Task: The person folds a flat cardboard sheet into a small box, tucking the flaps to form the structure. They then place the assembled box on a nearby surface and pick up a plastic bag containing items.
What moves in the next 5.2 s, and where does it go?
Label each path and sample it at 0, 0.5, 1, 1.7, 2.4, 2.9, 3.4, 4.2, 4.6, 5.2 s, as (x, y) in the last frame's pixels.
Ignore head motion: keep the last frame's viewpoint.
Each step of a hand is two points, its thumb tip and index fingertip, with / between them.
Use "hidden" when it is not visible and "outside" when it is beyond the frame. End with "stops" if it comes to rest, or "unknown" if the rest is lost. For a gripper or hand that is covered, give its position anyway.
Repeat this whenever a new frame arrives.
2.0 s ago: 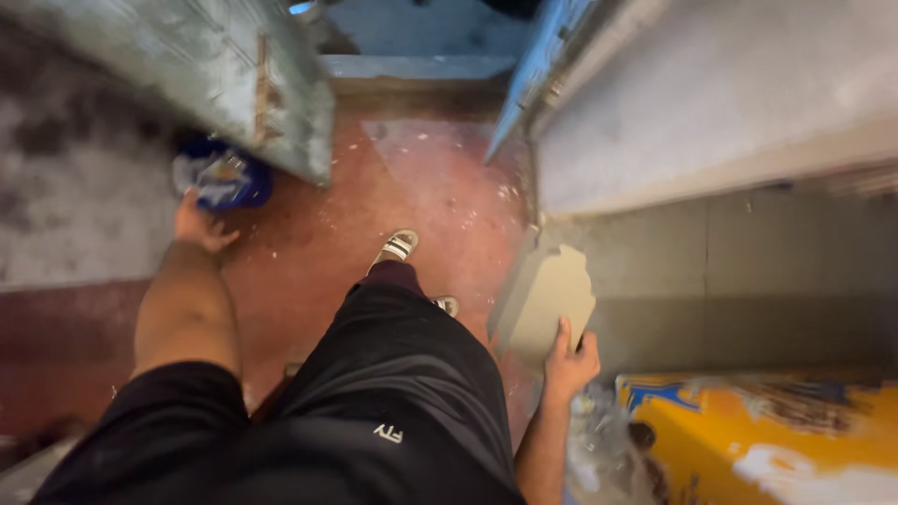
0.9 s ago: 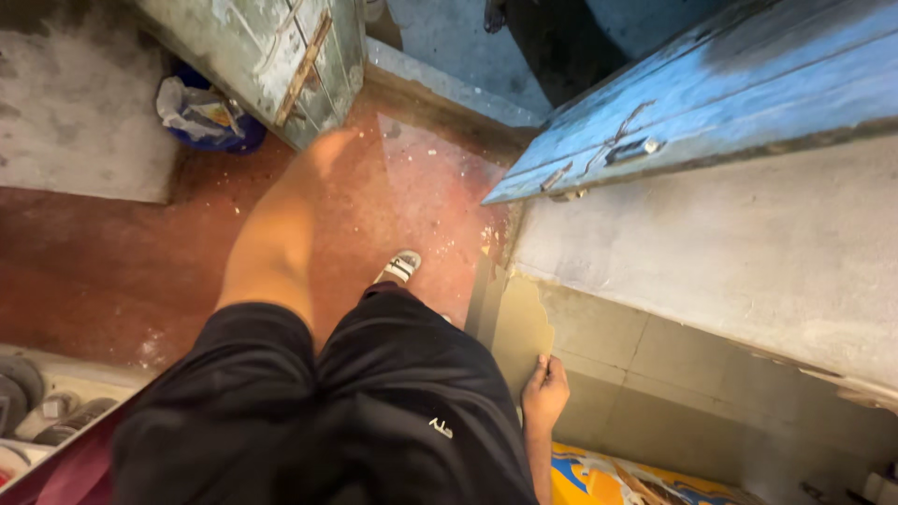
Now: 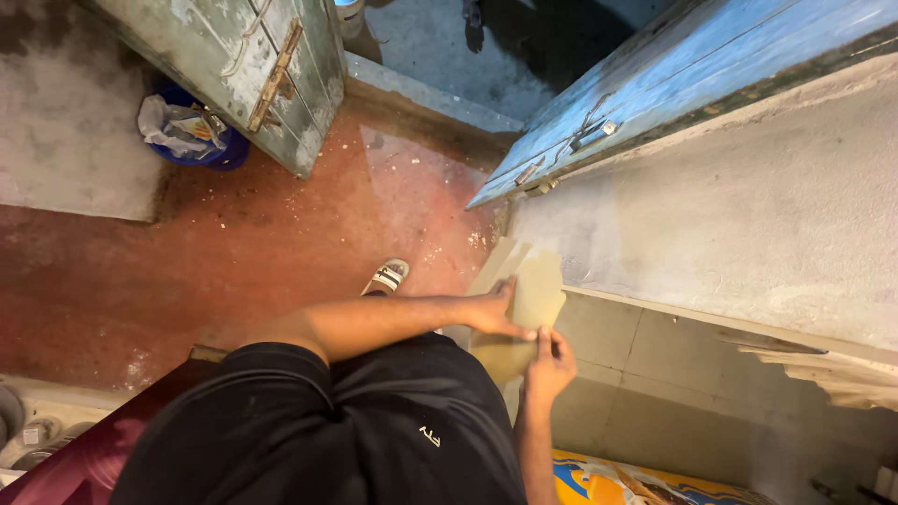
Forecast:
brown cardboard box blank: (522, 302) (531, 263) (536, 299) (501, 360) (463, 326) (456, 314) (477, 289) (534, 269) (504, 270) (513, 288)
left hand: (528, 337)/(509, 274) (529, 278)/(519, 245) (546, 312)/(539, 267) (477, 335)/(480, 325) (454, 322)/(442, 320) (425, 307)/(418, 309) (462, 285)/(466, 279) (527, 277)/(527, 257) (513, 262)/(521, 210) (512, 268)/(513, 241)
right hand: (546, 326)/(545, 324) (567, 288)/(556, 286) (561, 300)/(554, 297) (503, 352)/(501, 341) (476, 327)/(471, 313) (487, 337)/(476, 318) (538, 301)/(552, 287) (514, 279)/(585, 244) (534, 270)/(532, 261) (581, 289)/(575, 277)

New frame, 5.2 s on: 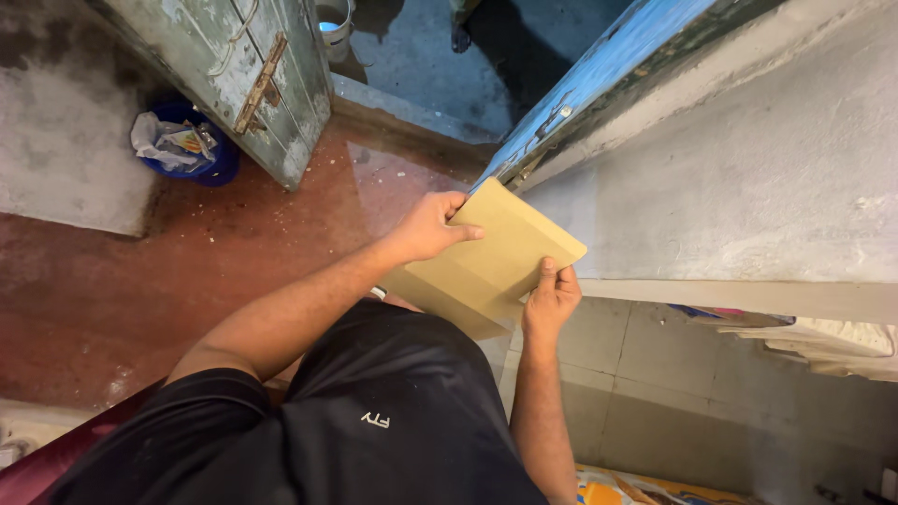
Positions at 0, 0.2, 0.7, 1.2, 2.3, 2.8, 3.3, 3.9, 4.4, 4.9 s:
brown cardboard box blank: (484, 260) (482, 262) (490, 240) (505, 241) (508, 244) (505, 224) (507, 213) (472, 186) (451, 98) (365, 69)
left hand: (481, 237)/(483, 215) (478, 233)/(476, 232) (469, 222)/(473, 220) (475, 231)/(481, 223) (475, 247)/(460, 184) (456, 224)/(462, 200) (452, 220)/(454, 221) (418, 187)/(397, 148) (398, 133)/(399, 138) (343, 76)/(341, 87)
right hand: (549, 259)/(543, 250) (552, 262)/(545, 250) (535, 277)/(579, 266) (500, 276)/(561, 257) (514, 284)/(529, 272) (524, 286)/(581, 278) (493, 279)/(555, 259) (461, 259)/(455, 254) (447, 139)/(446, 138) (392, 75)/(392, 82)

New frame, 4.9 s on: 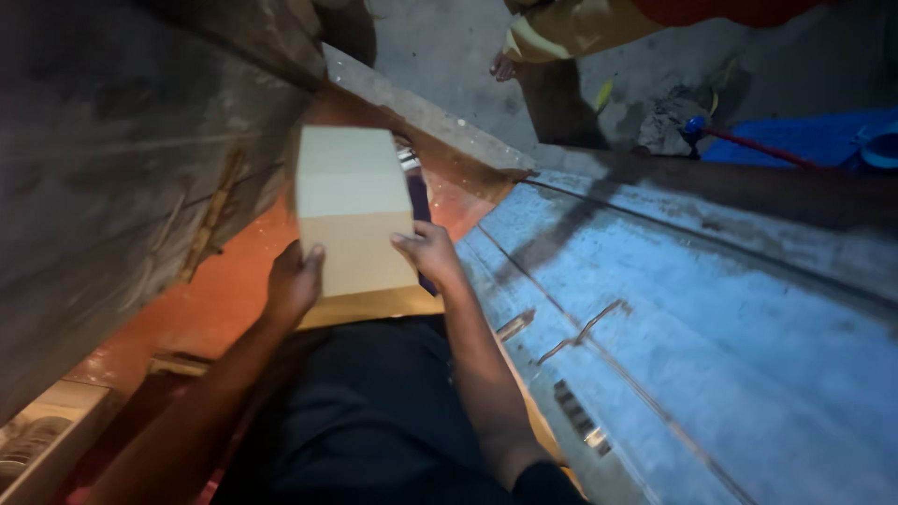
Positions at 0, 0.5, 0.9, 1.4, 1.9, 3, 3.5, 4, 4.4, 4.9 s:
brown cardboard box blank: (355, 217) (388, 114) (388, 120) (385, 166) (377, 247) (342, 336) (386, 375) (410, 388) (440, 403) (424, 487)
left hand: (320, 244)/(318, 245) (375, 182)/(319, 153) (372, 147)/(322, 123) (351, 206)/(332, 203) (331, 275)/(324, 265) (294, 327)/(303, 316) (345, 372)/(352, 363) (379, 405)/(363, 378) (413, 435)/(422, 394) (418, 500)/(427, 480)
right hand: (391, 235)/(391, 230) (426, 125)/(420, 124) (426, 116)/(418, 113) (400, 70)/(427, 62) outside (389, 357)/(390, 348) (438, 400)/(435, 392) (453, 394)/(448, 381) (434, 424)/(435, 408) (459, 497)/(487, 481)

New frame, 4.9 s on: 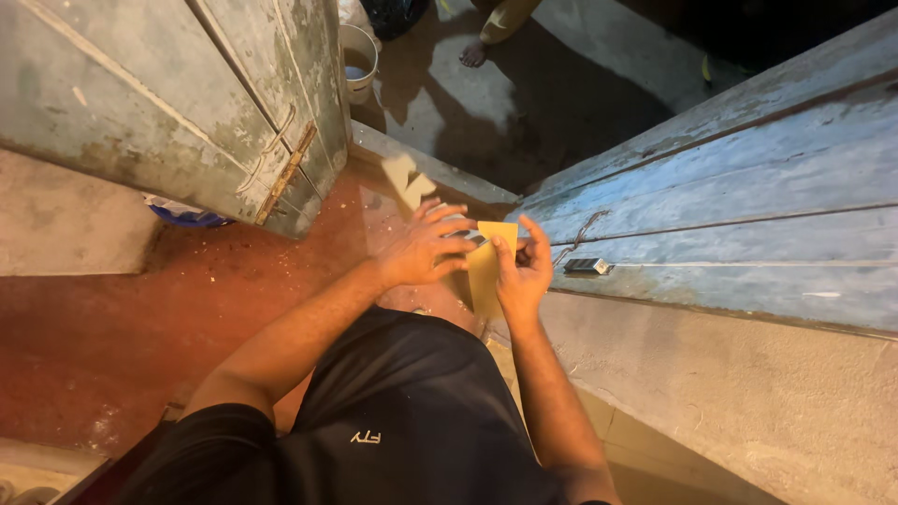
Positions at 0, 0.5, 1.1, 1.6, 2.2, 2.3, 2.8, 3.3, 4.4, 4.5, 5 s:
brown cardboard box blank: (470, 245) (457, 279) (456, 286) (393, 264) (426, 271) (437, 281) (384, 265) (406, 228) (417, 226) (417, 228) (433, 241)
left hand: (466, 268)/(471, 246) (454, 306)/(454, 289) (451, 302)/(443, 287) (450, 303)/(457, 290) (434, 289)/(435, 279) (434, 289)/(433, 277) (378, 271)/(371, 261) (398, 247)/(388, 231) (370, 222)/(357, 226) (373, 222)/(358, 220) (408, 245)/(404, 232)
right hand: (497, 240)/(514, 222) (476, 276)/(479, 266) (465, 301)/(473, 272) (467, 303)/(474, 298) outside outside (397, 97)/(405, 20) (478, 238)/(514, 213) (465, 225)/(466, 220) (464, 227)/(466, 222) (446, 246)/(448, 236)

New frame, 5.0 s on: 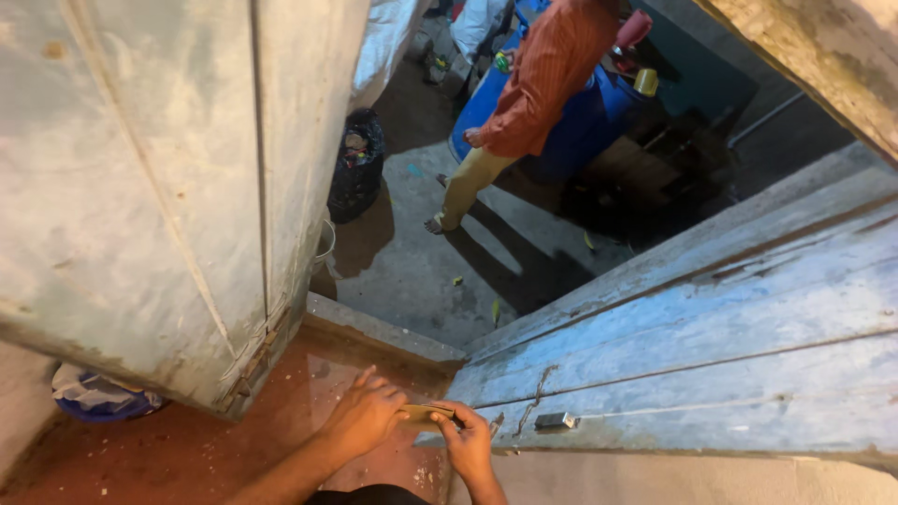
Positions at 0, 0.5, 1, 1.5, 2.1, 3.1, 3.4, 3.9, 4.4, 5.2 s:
brown cardboard box blank: (424, 414) (408, 423) (406, 407) (399, 393) (430, 395) (420, 444) (420, 413) (436, 356) (447, 362) (384, 366)
left hand: (403, 421)/(399, 408) (405, 414)/(408, 413) (406, 395)/(415, 394) (399, 390)/(405, 392) (411, 420)/(422, 402) (433, 407)/(430, 406) (428, 363)/(430, 367) (450, 378)/(456, 370) (470, 395)/(478, 385) (471, 402)/(466, 406)
right hand: (434, 417)/(435, 407) (453, 412)/(481, 398) (422, 417)/(424, 387) (381, 457)/(421, 380) (421, 436)/(476, 385) (463, 417)/(455, 403) (464, 431)/(453, 405) (502, 428)/(502, 407) (501, 446)/(514, 432) (493, 445)/(491, 423)

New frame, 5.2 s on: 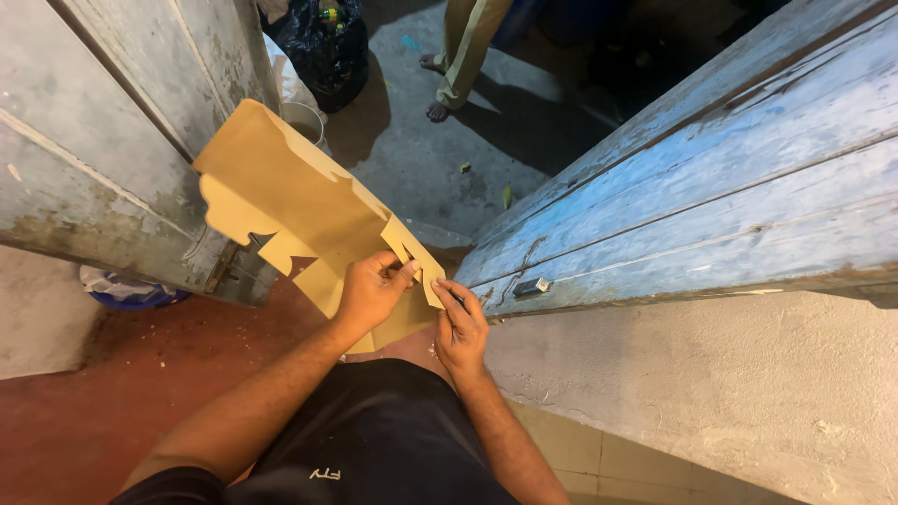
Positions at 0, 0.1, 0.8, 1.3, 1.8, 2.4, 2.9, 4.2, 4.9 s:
brown cardboard box blank: (316, 231) (330, 229) (329, 250) (335, 239) (354, 235) (404, 275) (369, 335) (388, 312) (393, 318)
left hand: (417, 266)/(414, 271) (415, 264)/(413, 271) (416, 280)/(412, 287) (417, 279)/(409, 288) (411, 283)/(403, 295) (376, 297)/(380, 295) (362, 326)/(362, 331) (384, 326)/(384, 327) (388, 330)/(381, 330)
right hand: (443, 306)/(437, 285) (441, 305)/(436, 285) (432, 304)/(433, 278) (430, 300)/(429, 270) (380, 329)/(424, 269) (411, 295)/(430, 259) (421, 304)/(424, 307) (399, 310)/(407, 303) (398, 320)/(406, 313)

